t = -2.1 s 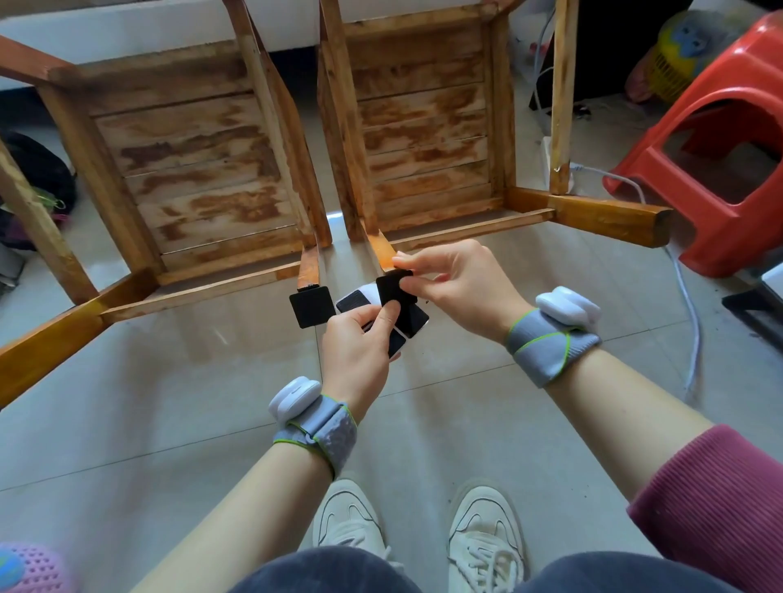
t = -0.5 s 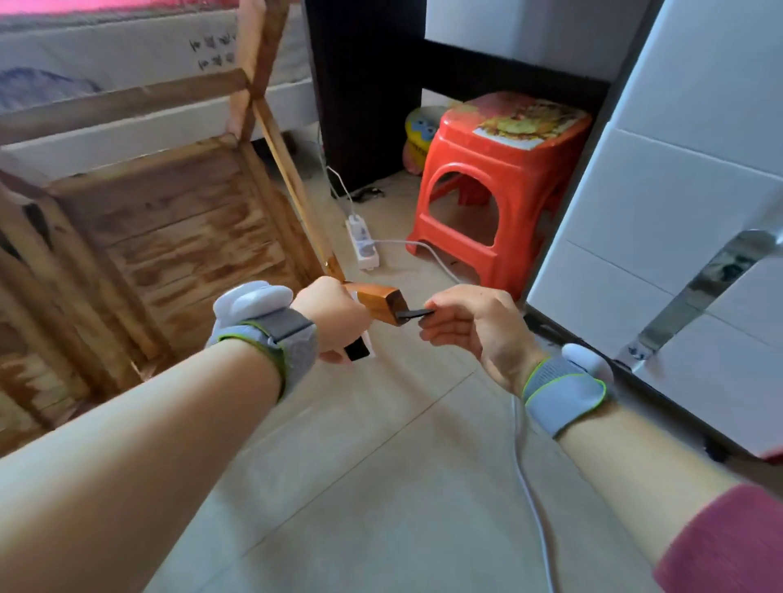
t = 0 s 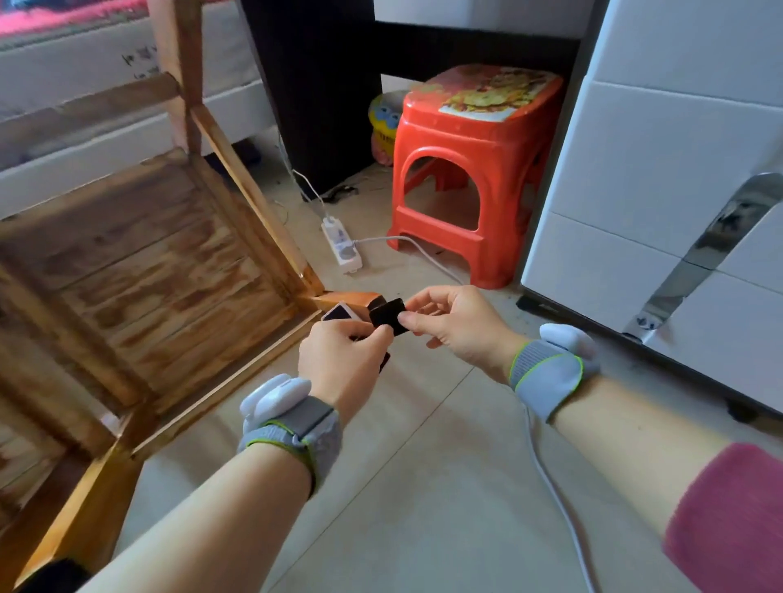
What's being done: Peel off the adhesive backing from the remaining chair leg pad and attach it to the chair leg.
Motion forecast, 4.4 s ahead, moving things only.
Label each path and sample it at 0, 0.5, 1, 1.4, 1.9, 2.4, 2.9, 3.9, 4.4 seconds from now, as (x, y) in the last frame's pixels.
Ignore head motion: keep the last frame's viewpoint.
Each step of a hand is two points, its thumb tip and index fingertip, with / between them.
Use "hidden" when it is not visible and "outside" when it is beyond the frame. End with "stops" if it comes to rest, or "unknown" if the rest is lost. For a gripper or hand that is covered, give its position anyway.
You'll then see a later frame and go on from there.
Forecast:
white backing sheet: (351, 320) (354, 323) (355, 324) (357, 327) (355, 323) (354, 325) (361, 381) outside outside
black square pad: (339, 314) (338, 313) (338, 312) (336, 312) (334, 309) (339, 310) (342, 356) outside outside
black square pad: (383, 361) (377, 360) (376, 360) (376, 357) (373, 356) (378, 359) (350, 409) outside outside
left hand: (385, 322)/(396, 339) (378, 316)/(384, 326) (379, 319)/(384, 326) (371, 307)/(377, 345) (377, 309)/(378, 320) (388, 321)/(382, 332) (349, 389)/(377, 383) outside outside
right hand: (398, 317)/(399, 316) (392, 310)/(391, 308) (375, 306)/(380, 302) (387, 304)/(383, 307) (393, 315)/(385, 309) (396, 322)/(390, 313) (401, 349)/(397, 345) outside outside

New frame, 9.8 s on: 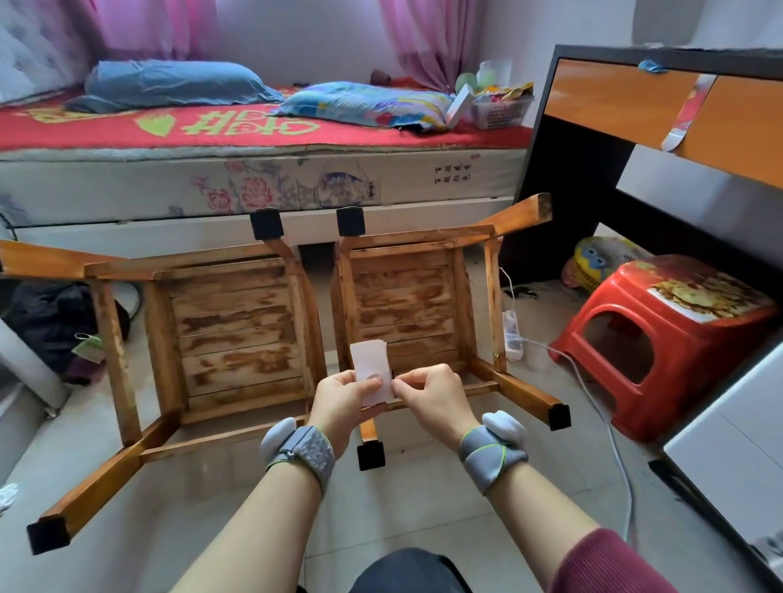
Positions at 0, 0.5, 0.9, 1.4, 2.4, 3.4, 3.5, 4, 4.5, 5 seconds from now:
white backing sheet: (372, 372) (419, 367) (499, 310) (521, 202) (533, 230) (532, 223) (532, 225) (510, 214) (377, 333) (93, 457)
black square pad: (394, 389) (458, 367) (532, 279) (550, 212) (543, 205) (543, 205) (543, 205) (542, 206) (542, 206) hidden
left hand: (381, 380)/(382, 376) (420, 377)/(421, 369) (486, 307)/(510, 303) (539, 205)/(522, 232) (547, 200)/(536, 216) (541, 203)/(538, 220) (541, 208)/(539, 221) (526, 230)/(520, 236) (371, 334)/(383, 328) (77, 470)/(102, 447)
right hand: (394, 380)/(391, 387) (466, 370)/(467, 370) (543, 283)/(535, 281) (553, 213)/(560, 206) (550, 202)/(553, 197) (548, 203)/(543, 207) (547, 206)/(541, 208) (544, 218)/(542, 225) (410, 337)/(411, 345) (206, 475)/(218, 483)

